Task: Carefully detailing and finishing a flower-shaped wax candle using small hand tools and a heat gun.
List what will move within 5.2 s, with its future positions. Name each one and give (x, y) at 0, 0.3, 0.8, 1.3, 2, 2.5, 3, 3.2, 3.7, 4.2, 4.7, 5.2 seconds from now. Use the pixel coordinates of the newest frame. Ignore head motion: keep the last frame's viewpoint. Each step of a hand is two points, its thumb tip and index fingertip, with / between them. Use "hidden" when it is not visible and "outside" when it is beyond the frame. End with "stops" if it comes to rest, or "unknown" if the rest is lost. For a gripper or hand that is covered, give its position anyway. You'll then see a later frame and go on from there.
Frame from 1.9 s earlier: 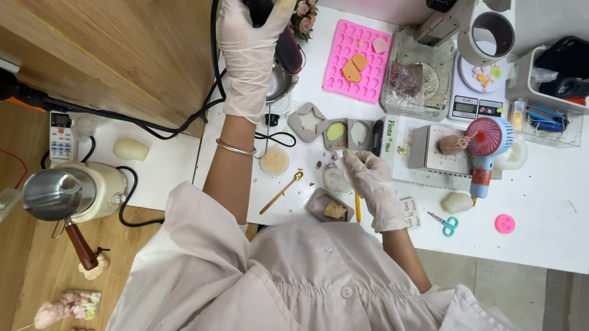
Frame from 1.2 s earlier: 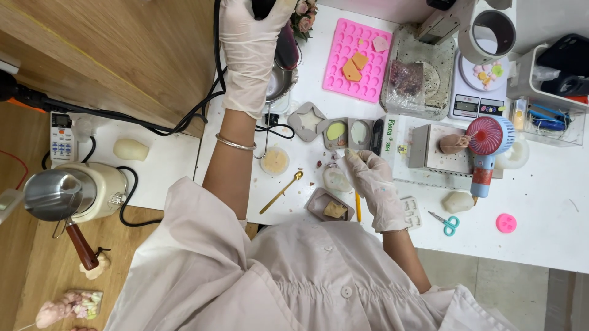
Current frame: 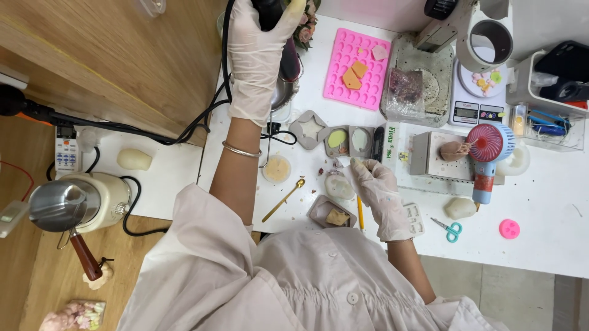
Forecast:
black heat gun with red nozzle: (281, 32) (281, 33) (281, 36) (282, 41) (284, 42) (285, 43) (286, 47) (284, 49) (278, 49) stops
folded white tissue: (345, 161) (346, 161) (345, 162) (343, 163) (342, 167) (344, 167) (345, 89) (316, 71) (306, 101) (306, 88) (314, 82) (311, 88)
left hand: (302, 6)/outside (304, 5)/outside (305, 8)/outside (306, 9)/(297, 8) (296, 9)/(277, 18) (298, 10)/(282, 22) (297, 15)/(277, 21) (296, 17)/(275, 21) (287, 15)/(266, 21) (285, 16)/(264, 23) (282, 16)/(266, 23) (281, 18)/(261, 27)
right hand: (355, 161)/(353, 168) (355, 161)/(352, 168) (353, 162)/(352, 169) (352, 162)/(350, 170) (351, 169)/(349, 176) (352, 169)/(350, 176) (342, 95)/(348, 94) (313, 71)/(323, 75) (300, 92)/(310, 81) (303, 88)/(306, 88) (314, 77)/(309, 79) (304, 91)/(308, 86)

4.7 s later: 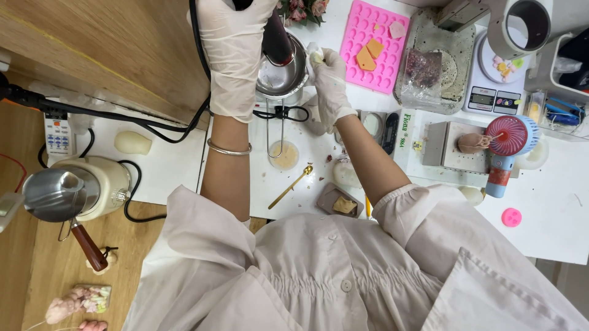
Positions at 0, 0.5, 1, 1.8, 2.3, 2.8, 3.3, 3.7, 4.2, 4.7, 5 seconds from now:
black heat gun with red nozzle: (271, 23) (269, 27) (274, 27) (263, 25) (264, 29) (270, 25) (272, 26) (271, 25) (164, 138) (169, 202) (182, 189)
steel melting pot with wire handle: (278, 70) (278, 70) (278, 70) (278, 70) (278, 70) (283, 60) (283, 61) (265, 57) (265, 57) (265, 57) (271, 67)
folded white tissue: (314, 55) (310, 63) (316, 64) (308, 47) (305, 83) (303, 82) (307, 78) (311, 83) (324, 134) (285, 123) (274, 142)
left hand: outside outside outside outside outside outside outside outside (171, 139)/(110, 123) (178, 156)/(148, 143) (193, 146)/(167, 138)
right hand: (313, 51)/(308, 52) (303, 66)/(306, 60) (320, 61)/(324, 54) (308, 43)/(311, 49) (304, 74)/(306, 76) (299, 80)/(311, 86) (304, 74)/(312, 80) (317, 75)/(322, 75) (330, 125)/(339, 120) (289, 117)/(275, 128) (275, 134)/(271, 129)

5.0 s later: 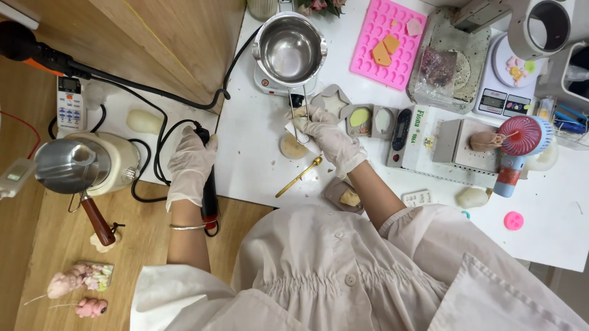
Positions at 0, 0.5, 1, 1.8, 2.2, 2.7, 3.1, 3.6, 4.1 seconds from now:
black heat gun with red nozzle: (208, 182) (212, 177) (215, 180) (213, 150) stops
steel melting pot with wire handle: (290, 50) (310, 73) (317, 80) (294, 95) (273, 99) (254, 98) (245, 94) (251, 78) (251, 78)
folded white tissue: (296, 128) (329, 151) (339, 163) (318, 162) (314, 163) (337, 158) (332, 152) (327, 130) (327, 130)
left hand: (215, 138)/(189, 133) (217, 132)/(185, 137) (214, 136)/(187, 136) (274, 153)/(264, 150) (307, 143)/(309, 139) (278, 143)/(281, 140) (265, 141)/(266, 137) (266, 166)/(236, 147) (299, 140)/(285, 96)
right hand: (296, 120)/(292, 115) (327, 147)/(321, 138) (342, 160)/(332, 147) (328, 166)/(320, 157) (307, 164)/(298, 155) (339, 155)/(334, 134) (329, 148)/(336, 136) (340, 142)/(347, 140) (372, 156)/(370, 148)

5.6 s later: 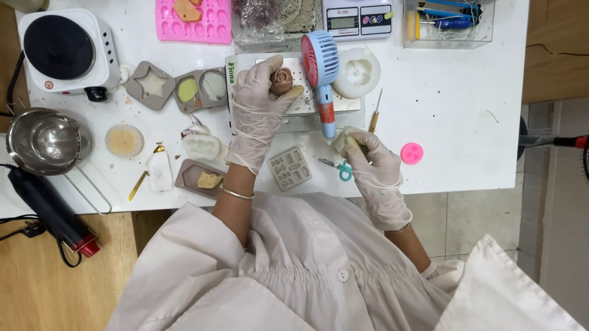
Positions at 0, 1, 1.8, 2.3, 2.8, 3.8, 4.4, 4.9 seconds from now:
brown rose-shaped wax candle: (281, 81) (263, 84) (256, 82) (260, 85) (248, 82) (246, 79) (249, 83) (251, 84)
left hand: (300, 93)/(278, 60) (287, 96)/(262, 60) (252, 84)/(256, 71) (242, 79)/(262, 65) (249, 83)/(246, 58) (270, 90)/(248, 48) (275, 97)/(257, 54) (282, 96)/(254, 53)
right hand: (348, 142)/(345, 135) (284, 128)/(284, 67) (276, 128)/(280, 73) (277, 153)/(290, 100) (289, 169)/(298, 117) (297, 172)/(306, 125) (298, 173)/(307, 126) (302, 175)/(310, 129)

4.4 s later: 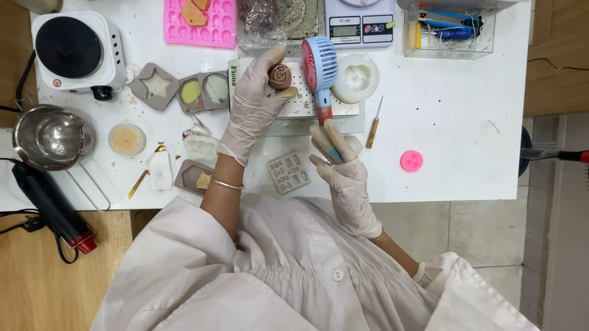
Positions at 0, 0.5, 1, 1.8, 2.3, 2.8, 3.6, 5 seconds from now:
brown rose-shaped wax candle: (279, 77) (283, 78) (288, 80) (270, 61) (261, 58) (211, 98) (246, 74) (282, 79)
yellow-handled craft knife: hidden hidden hidden (236, 175) (236, 175) (236, 175) hidden (322, 105)
left hand: (296, 93)/(282, 49) (304, 93)/(279, 48) (305, 91)/(291, 57) (272, 63)/(274, 42) (239, 53)/(263, 37) (198, 92)/(206, 82) (214, 64)/(251, 53) (255, 61)/(277, 73)
right hand: (321, 169)/(329, 123) (324, 172)/(333, 126) (329, 173)/(338, 127) (333, 170)/(334, 139) (332, 177)/(323, 167) (341, 155)/(343, 151) (255, 140)/(252, 129) (333, 121)/(336, 95)

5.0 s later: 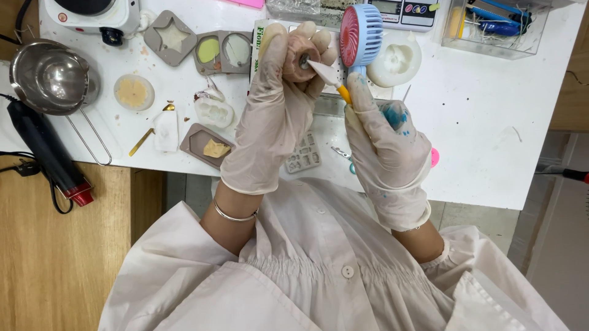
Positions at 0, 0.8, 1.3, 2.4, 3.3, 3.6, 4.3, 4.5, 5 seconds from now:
brown rose-shaped wax candle: (300, 61) (293, 55) (284, 64) (269, 68) outside outside outside outside (243, 85)
yellow-handled craft knife: (341, 90) (328, 92) (322, 91) (301, 88) outside outside outside outside (303, 138)
ribbed glass cup of wax scraps: outside outside outside outside outside outside outside outside (293, 114)
left hand: (274, 39)/(295, 54) (266, 30)/(295, 35) (257, 47)/(288, 48) (238, 50)/(263, 60) outside outside outside outside (230, 64)/(247, 70)
right hand: (349, 111)/(356, 81) (337, 110)/(341, 80) (332, 111)/(333, 79) (324, 97)/(314, 71) (207, 4)/outside outside outside outside (317, 139)/(308, 137)

